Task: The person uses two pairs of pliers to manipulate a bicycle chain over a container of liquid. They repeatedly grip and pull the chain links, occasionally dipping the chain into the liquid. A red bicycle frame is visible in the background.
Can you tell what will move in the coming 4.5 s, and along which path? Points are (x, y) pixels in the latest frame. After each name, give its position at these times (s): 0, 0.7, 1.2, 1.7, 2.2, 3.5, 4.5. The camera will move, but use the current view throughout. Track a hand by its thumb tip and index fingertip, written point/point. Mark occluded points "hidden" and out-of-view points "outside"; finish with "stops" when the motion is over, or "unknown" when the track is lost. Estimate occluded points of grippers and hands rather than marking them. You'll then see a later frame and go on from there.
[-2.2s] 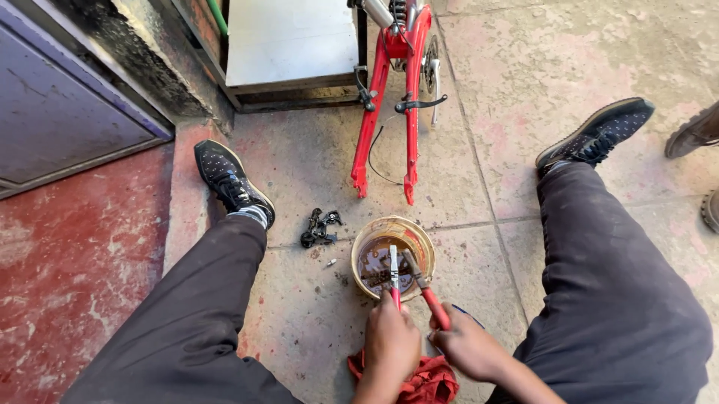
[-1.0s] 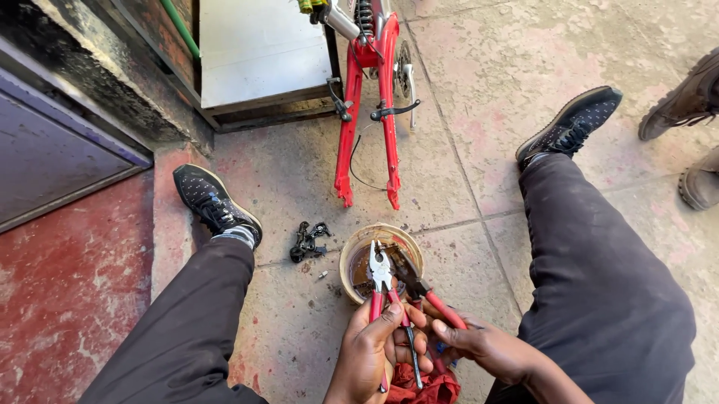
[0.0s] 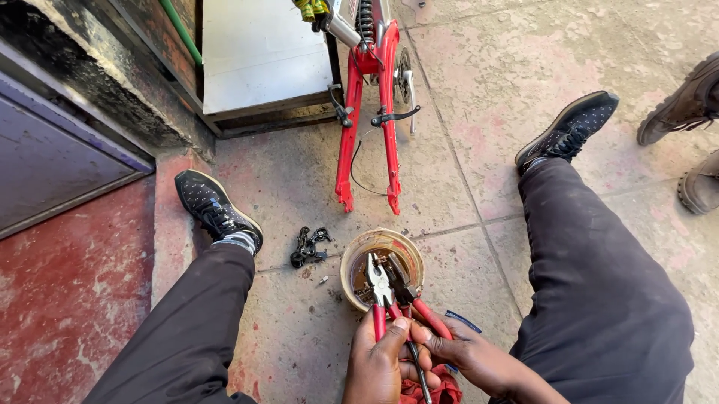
silver-jawed pliers with pink-red handles: (385, 310) (379, 304) (394, 306) (385, 302) (387, 302) (393, 303) (394, 297)
bicycle chain: (370, 292) (383, 284) (375, 284) stops
left hand: (400, 322)/(409, 310) (391, 332)/(388, 317) (404, 344)/(377, 304) (397, 333)/(386, 313) (396, 335)/(399, 326) (406, 336)/(396, 324) (405, 319)/(385, 311)
right hand: (420, 328)/(402, 324) (424, 343)/(415, 304) (416, 332)/(412, 303) (413, 334)/(412, 304) (415, 337)/(416, 304) (435, 340)/(440, 311) (425, 327)/(424, 297)

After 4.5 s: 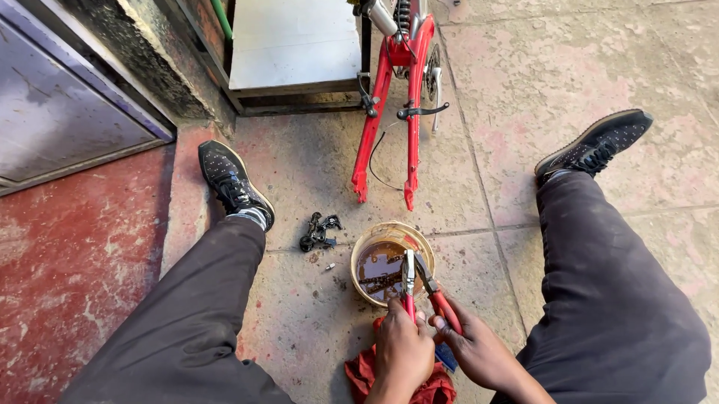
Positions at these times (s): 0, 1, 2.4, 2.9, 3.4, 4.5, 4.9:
left hand: (417, 315)/(397, 306) (420, 314)/(418, 318) (414, 318)/(401, 309) (409, 321)/(399, 309) (412, 322)/(404, 311) (414, 325)/(404, 316) (407, 326)/(396, 310)
right hand: (438, 326)/(438, 297) (446, 314)/(442, 331) (434, 321)/(442, 286) (438, 322)/(454, 281) (443, 322)/(461, 280) (446, 322)/(453, 287) (441, 323)/(445, 290)

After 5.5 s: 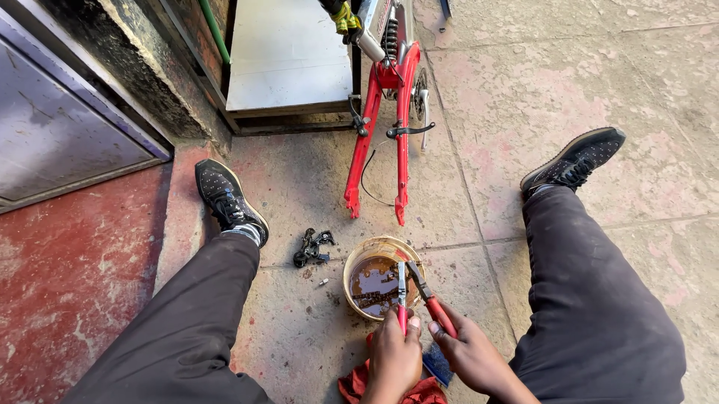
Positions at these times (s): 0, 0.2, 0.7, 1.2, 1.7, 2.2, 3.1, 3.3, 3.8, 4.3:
left hand: (413, 321)/(399, 316) (414, 320)/(416, 325) (414, 317)/(423, 324) (403, 329)/(389, 313) (403, 337)/(390, 322) (410, 325)/(405, 325) (401, 339)/(389, 325) (404, 338)/(386, 319) (415, 325)/(410, 327) (416, 328)/(418, 335)
right hand: (433, 329)/(433, 303) (436, 327)/(430, 304) (439, 328)/(425, 320) (427, 333)/(432, 297) (429, 333)/(435, 293) (433, 333)/(433, 301) (434, 331)/(423, 310) (432, 334)/(422, 312) (434, 328)/(421, 321) (446, 322)/(435, 320)

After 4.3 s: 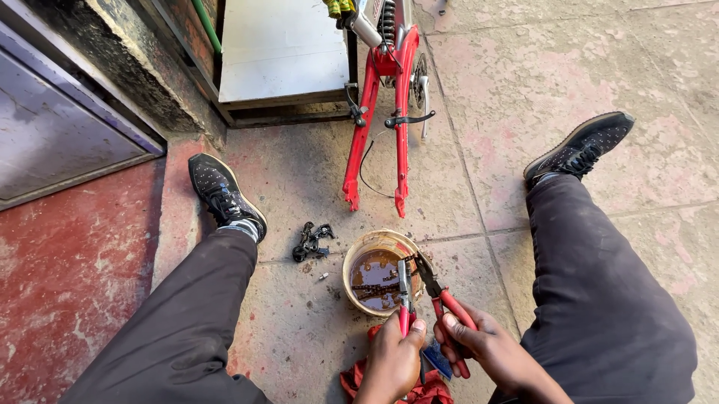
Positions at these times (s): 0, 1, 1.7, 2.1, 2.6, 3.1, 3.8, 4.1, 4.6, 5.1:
silver-jawed pliers with pink-red handles: (406, 306) (400, 302) (402, 302) (400, 301) (395, 300) (399, 301) (393, 299) (398, 302) (405, 304) (407, 308)
dark-jawed pliers with red handles: (442, 302) (446, 299) (442, 300) (444, 300) (435, 302) (433, 303) (423, 300) (426, 305) (435, 300) (445, 305)
left hand: (417, 326)/(419, 332) (412, 319)/(415, 320) (414, 321)/(420, 314) (411, 317)/(418, 313) (399, 326)/(393, 319) (409, 320)/(412, 320) (405, 318)/(397, 313) (406, 319)/(402, 320) (415, 323)/(412, 320) (419, 326)/(425, 322)
right hand: (448, 319)/(436, 317) (456, 317)/(443, 324) (452, 322)/(436, 321) (452, 320)/(440, 323) (437, 328)/(431, 327) (439, 325)/(429, 314) (429, 333)/(427, 303) (434, 332)/(428, 308) (446, 323)/(434, 305) (454, 319)/(440, 321)

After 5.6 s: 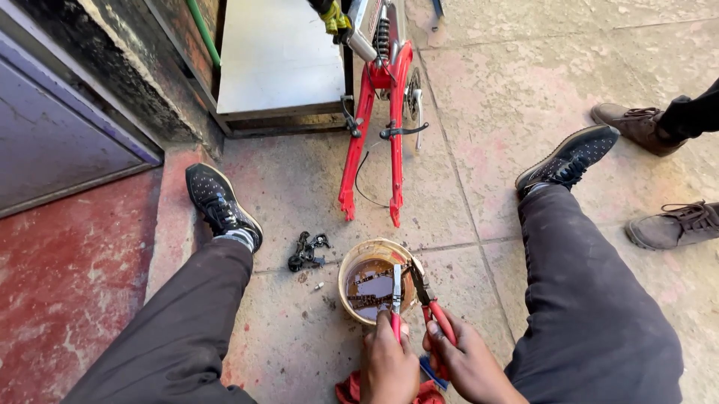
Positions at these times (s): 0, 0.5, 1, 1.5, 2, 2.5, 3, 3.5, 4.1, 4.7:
bicycle chain: (380, 300) (379, 298) (374, 303) (375, 299) (371, 300) (373, 303) (374, 311) (374, 300) (376, 289) (373, 285)
left hand: (404, 331)/(395, 318) (404, 326)/(399, 322) (401, 333)/(391, 322) (407, 323)/(411, 326) (404, 319)/(404, 314) (412, 327)/(412, 324) (417, 336)/(416, 329) (406, 333)/(395, 324) (406, 327)/(401, 336) (408, 330)/(418, 338)
right hand: (431, 327)/(427, 339) (430, 333)/(420, 318) (416, 337)/(413, 333) (426, 341)/(416, 330) (425, 341)/(417, 328) (428, 343)/(424, 332) (434, 351)/(426, 336) (429, 338)/(430, 338) (435, 340)/(446, 331) (437, 348)/(429, 344)

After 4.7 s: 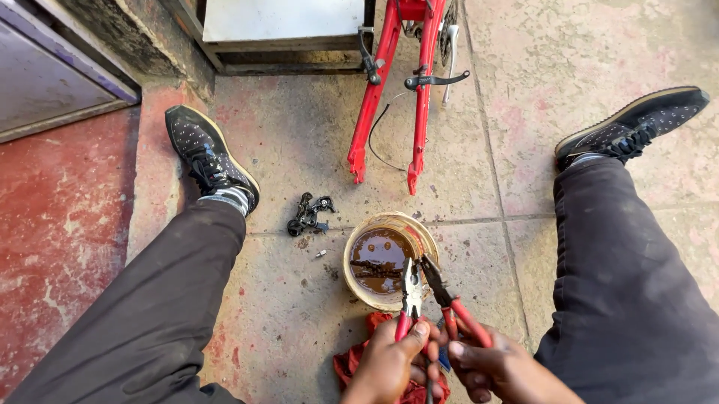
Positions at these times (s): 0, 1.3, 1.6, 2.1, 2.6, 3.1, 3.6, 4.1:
dark-jawed pliers with red handles: (452, 307) (444, 303) (435, 305) (445, 307) (445, 309) (447, 309) (448, 309) (434, 313)
left hand: (422, 327)/(433, 336) (427, 320)/(436, 329) (404, 339)/(396, 325) (429, 324)/(437, 330) (419, 330)/(427, 322) (416, 337)/(423, 317) (418, 339)/(422, 319) (404, 347)/(388, 321)
right hand: (453, 348)/(444, 341) (444, 344)/(435, 342) (457, 351)/(464, 309) (449, 348)/(437, 334) (446, 353)/(430, 324) (446, 358)/(427, 325) (446, 363)/(424, 328) (445, 364)/(455, 311)

